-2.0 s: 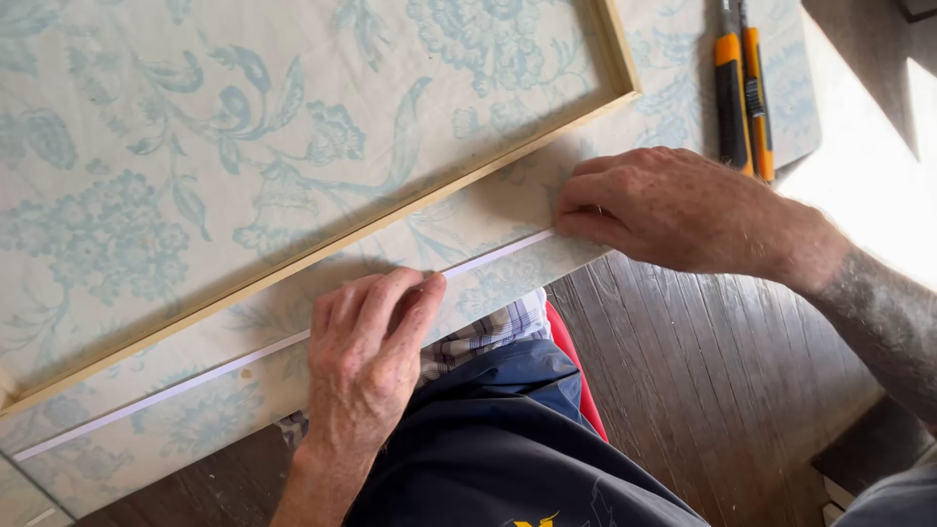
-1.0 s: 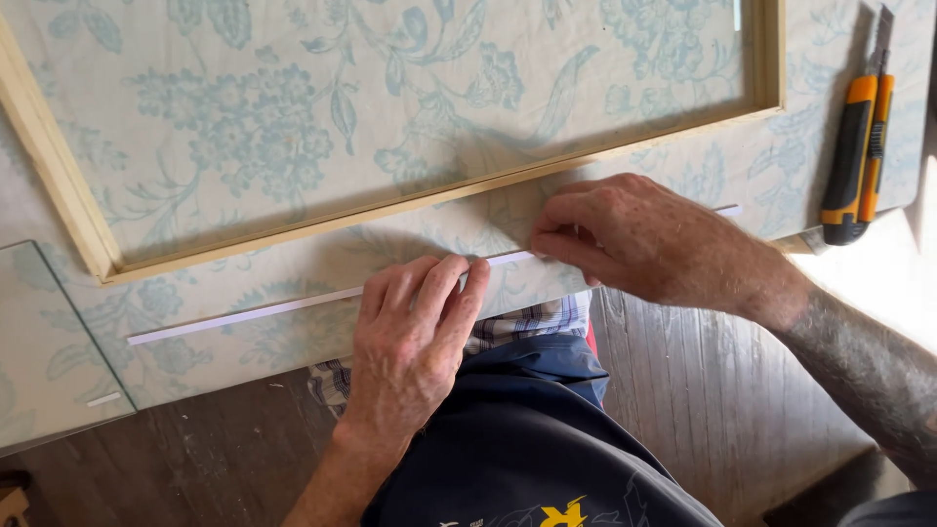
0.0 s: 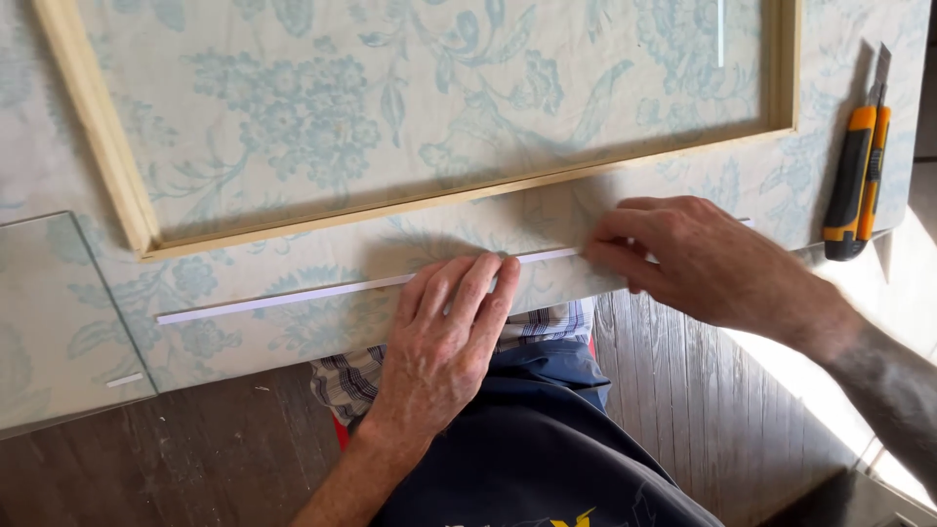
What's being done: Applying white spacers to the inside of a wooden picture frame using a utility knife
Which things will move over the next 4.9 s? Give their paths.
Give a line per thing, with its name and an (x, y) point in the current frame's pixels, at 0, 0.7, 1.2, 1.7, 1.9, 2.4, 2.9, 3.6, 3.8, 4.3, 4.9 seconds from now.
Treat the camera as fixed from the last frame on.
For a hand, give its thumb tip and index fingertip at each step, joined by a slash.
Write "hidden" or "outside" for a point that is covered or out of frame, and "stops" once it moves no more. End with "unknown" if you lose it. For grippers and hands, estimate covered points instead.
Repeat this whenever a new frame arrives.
long white spacer strip: (457, 269) (457, 269) (457, 269) (457, 269) (457, 269) (457, 269) (457, 269) (478, 277) (485, 310) (505, 349) (503, 341)
left hand: (497, 291)/(513, 260) (340, 343)/(321, 299) (320, 344)/(307, 304) (348, 337)/(310, 302) (333, 348)/(320, 323) (323, 349)/(326, 348) (326, 351)/(319, 331) (262, 413)/(243, 395) (179, 407)/(159, 351) (97, 506)/(42, 509) (91, 510)/(36, 507)
right hand: (595, 260)/(596, 262) (358, 296)/(394, 310) (350, 299)/(395, 317) (251, 311)/(300, 320) (189, 322)/(244, 327) (164, 335)/(229, 334) (185, 321)/(248, 327) (245, 339)/(250, 327) (223, 407)/(221, 397) outside outside

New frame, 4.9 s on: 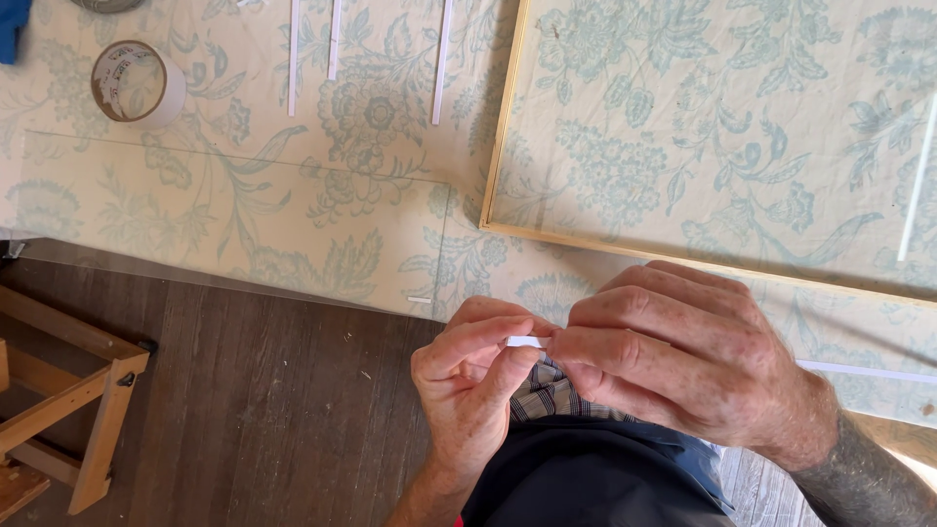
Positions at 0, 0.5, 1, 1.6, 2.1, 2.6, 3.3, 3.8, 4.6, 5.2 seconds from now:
long white spacer strip: (805, 366) (811, 367) (823, 373) (814, 361) (720, 311) (724, 308) (681, 322) stops
left hand: (532, 349)/(526, 331) (536, 350)/(528, 335) (537, 361)/(534, 346) (526, 338)/(523, 318) (500, 289)/(495, 270) (498, 286)/(496, 271) (620, 325)/(623, 309) (638, 331)/(635, 317) stops
right hand: (564, 367)/(559, 346) (557, 366)/(558, 340) (580, 388)/(573, 358) (562, 352)/(554, 314) (613, 358)/(613, 352) (685, 378)/(699, 373) (714, 347)/(702, 331) (695, 361)/(664, 321) (702, 357)/(678, 329) (706, 359)/(693, 328)

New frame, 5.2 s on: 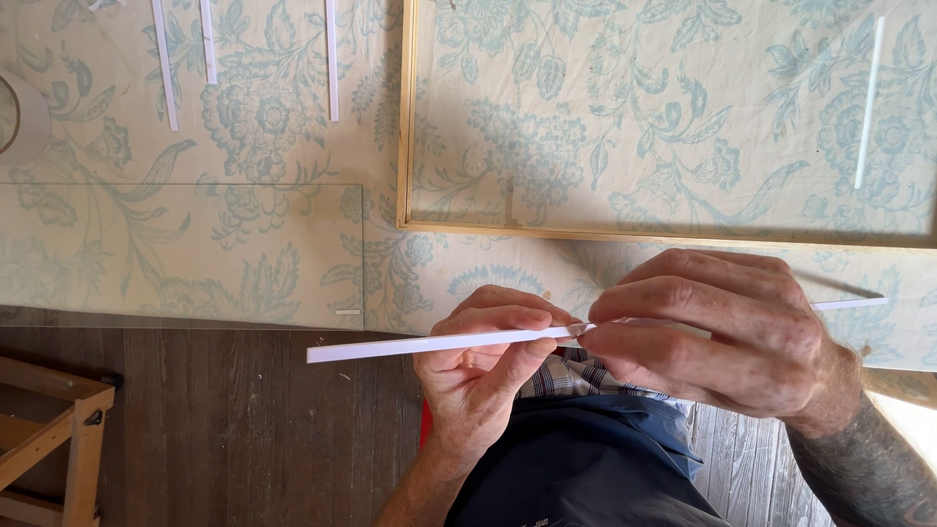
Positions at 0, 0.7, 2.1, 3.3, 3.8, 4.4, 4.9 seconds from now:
long white spacer strip: (593, 326) (595, 320) (473, 291) (424, 324) (423, 309) (425, 303) (424, 301)
left hand: (549, 337)/(544, 325) (543, 331)/(535, 318) (438, 287)/(433, 280) (608, 342)/(611, 322) (607, 338)/(608, 318) (613, 336)/(612, 319) (615, 334)/(614, 316)
right hand: (604, 368)/(592, 333) (601, 355)/(580, 323) (696, 310)/(719, 277) (687, 367)/(663, 342) (675, 364)/(659, 344) stops

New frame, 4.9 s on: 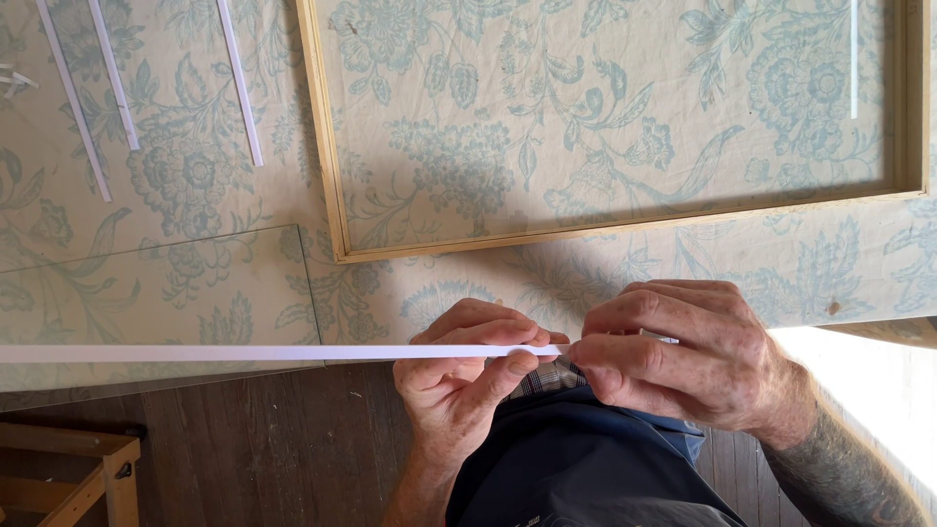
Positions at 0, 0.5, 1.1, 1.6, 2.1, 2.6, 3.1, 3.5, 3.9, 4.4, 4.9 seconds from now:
long white spacer strip: (329, 351) (330, 348) (332, 338) (335, 349) (367, 421) (388, 425) (400, 424) (384, 418) (372, 413) (355, 403) (330, 392)
left hand: (531, 352)/(527, 334) (529, 356)/(528, 336) (539, 356)/(499, 374) (542, 357)/(537, 334) (542, 375)/(536, 355) (536, 392)/(536, 367) (540, 389)/(538, 364) (538, 377)/(534, 357) (537, 374)/(533, 355) (529, 369)/(524, 351) (524, 356)/(515, 335)
right hand: (591, 370)/(579, 357) (588, 376)/(589, 354) (590, 385)/(587, 365) (594, 382)/(578, 352) (600, 377)/(586, 351) (604, 381)/(595, 351) (600, 384)/(584, 356) (599, 381)/(583, 354) (596, 376)/(584, 351) (587, 381)/(597, 357) (579, 358)/(576, 332)

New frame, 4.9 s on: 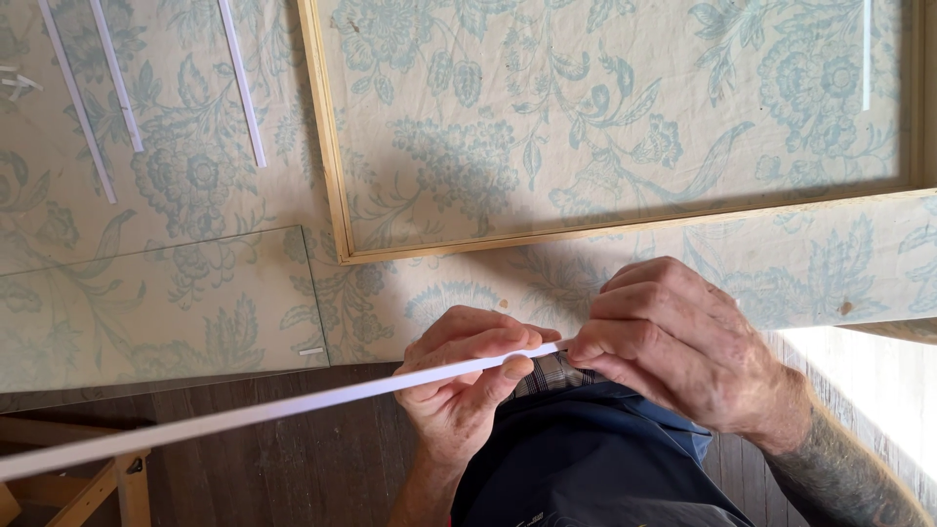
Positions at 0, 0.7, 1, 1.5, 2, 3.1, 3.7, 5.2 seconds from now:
long white spacer strip: (329, 398) (305, 356) (303, 352) (258, 354) (226, 402) (222, 387) (222, 396) (215, 358)
left hand: (525, 360)/(516, 339) (353, 338)/(332, 323) (362, 333)/(341, 319) (508, 377)/(491, 333) (514, 378)/(504, 348) (519, 380)/(505, 344) (524, 383)/(512, 346) (515, 377)/(501, 342)
right hand: (581, 363)/(578, 335) (519, 320)/(502, 295) (596, 358)/(618, 337) (569, 369)/(584, 329) (578, 379)/(579, 363) (574, 385)/(571, 362) (586, 393)/(577, 374) (582, 383)/(571, 362)

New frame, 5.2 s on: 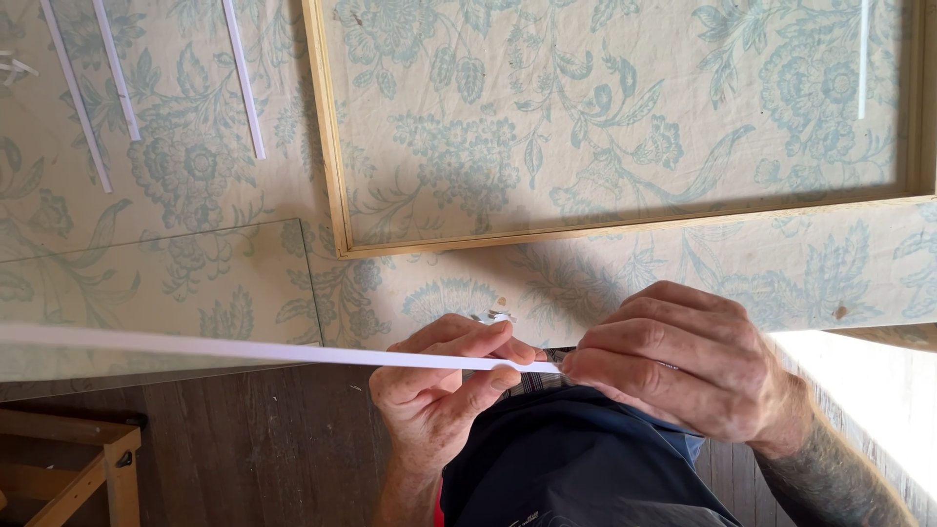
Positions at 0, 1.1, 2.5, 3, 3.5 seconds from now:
long white spacer strip: (212, 347) (217, 336) (545, 201) (542, 200) (575, 239)
left hand: (514, 373)/(501, 337) (443, 333)/(427, 302) (365, 297)/(312, 231) (351, 268)/(336, 203) (339, 255)/(353, 220)
right hand: (582, 380)/(572, 358) (598, 305)/(582, 284) unknown

